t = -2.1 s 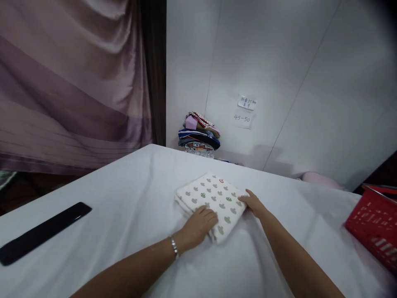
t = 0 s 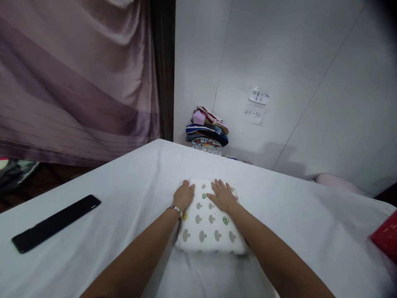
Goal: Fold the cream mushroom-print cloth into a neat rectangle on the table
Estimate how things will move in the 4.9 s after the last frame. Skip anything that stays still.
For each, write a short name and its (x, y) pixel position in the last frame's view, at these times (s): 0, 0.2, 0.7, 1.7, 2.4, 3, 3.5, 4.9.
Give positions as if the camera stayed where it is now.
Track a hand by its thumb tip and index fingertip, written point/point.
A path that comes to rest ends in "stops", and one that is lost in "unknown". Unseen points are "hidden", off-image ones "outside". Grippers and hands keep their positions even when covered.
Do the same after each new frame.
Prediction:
cream mushroom-print cloth: (211, 216) (211, 216) (214, 216) (214, 215) (211, 214) (214, 215) (198, 217) (190, 211)
left hand: (193, 184)/(190, 184) (206, 188)/(203, 181) (213, 195)/(206, 184) (214, 199)/(208, 187) (207, 216)/(204, 201) (196, 207)/(189, 196) (182, 194)/(180, 184) (209, 249)/(211, 229)
right hand: (209, 194)/(212, 183) (210, 193)/(212, 183) (216, 192)/(222, 182) (216, 205)/(221, 192) (212, 215)/(215, 201) (238, 208)/(244, 199) (224, 235)/(235, 220) (237, 207)/(238, 215)

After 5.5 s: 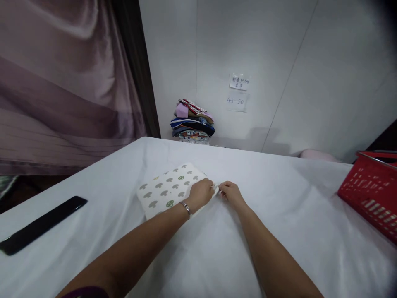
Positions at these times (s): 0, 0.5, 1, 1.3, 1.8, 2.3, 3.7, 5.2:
cream mushroom-print cloth: (176, 193) (177, 193) (177, 193) (177, 193) (176, 194) (175, 195) (176, 202) (178, 199)
left hand: (212, 188)/(212, 190) (217, 192)/(214, 192) (209, 185)/(211, 186) (214, 190)/(214, 192) (198, 207)/(206, 204) (178, 216)/(184, 213) (173, 223)/(180, 215) (208, 191)/(210, 186)
right hand: (219, 187)/(220, 189) (219, 183)/(218, 187) (219, 185)/(220, 189) (218, 182)/(218, 189) (216, 185)/(218, 190) (213, 179)/(215, 180) (217, 219)/(220, 222) (205, 226)/(205, 204)

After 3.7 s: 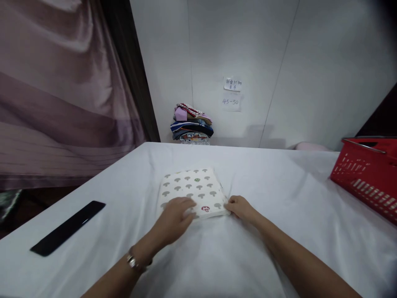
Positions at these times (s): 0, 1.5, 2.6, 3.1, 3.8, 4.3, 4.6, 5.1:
left hand: (191, 212)/(196, 206) (216, 185)/(216, 181) (211, 169)/(214, 170) (213, 170)/(215, 166) (215, 174)/(215, 172) (223, 199)/(219, 186) (229, 202)/(221, 191) (232, 217)/(225, 194)
right hand: (227, 208)/(230, 210) (217, 215)/(215, 196) (222, 216)/(216, 197) (222, 217)/(215, 197) (221, 216)/(215, 197) (223, 217)/(215, 197) (228, 203)/(220, 193) (219, 176)/(219, 180)

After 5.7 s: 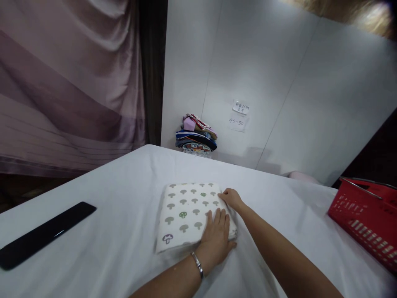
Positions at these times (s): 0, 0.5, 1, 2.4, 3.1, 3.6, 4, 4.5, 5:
left hand: (238, 243)/(230, 216) (238, 243)/(229, 216) (237, 243)/(230, 216) (240, 247)/(232, 217) (191, 196)/(185, 186) (194, 206)/(189, 194) (194, 206)/(189, 194) (197, 215)/(194, 203) (198, 244)/(198, 221)
right hand: (220, 195)/(222, 197) (219, 195)/(221, 197) (219, 194)/(222, 198) (204, 195)/(207, 186) (204, 193)/(209, 184) (205, 193)/(209, 185) (204, 209)/(207, 195) (205, 209)/(208, 198) (216, 209)/(212, 201)

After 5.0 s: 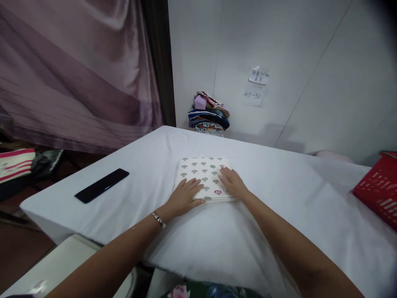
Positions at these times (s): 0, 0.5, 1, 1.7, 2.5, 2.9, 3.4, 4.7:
left hand: (204, 202)/(205, 186) (202, 198)/(204, 190) (201, 197)/(205, 190) (199, 196)/(206, 190) (211, 198)/(216, 198) (223, 196)/(222, 196) (223, 194)/(223, 195) (227, 196)/(226, 196)
right hand: (220, 177)/(218, 171) (231, 197)/(224, 190) (232, 201)/(224, 191) (237, 197)/(226, 189) (236, 194)/(228, 187) stops

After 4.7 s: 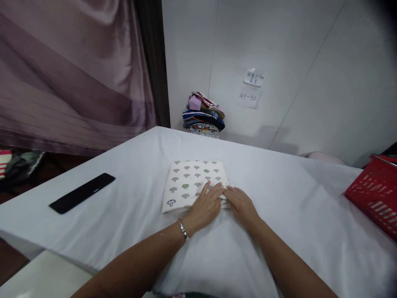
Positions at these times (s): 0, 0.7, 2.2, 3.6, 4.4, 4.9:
left hand: (220, 202)/(220, 202) (220, 202)/(222, 201) (203, 210)/(210, 207) (206, 167)/(206, 164) (215, 160)/(212, 160) (220, 160)/(215, 163)
right hand: (232, 200)/(222, 193) (227, 201)/(220, 196) (225, 202)/(216, 199) (223, 205)/(216, 197) stops

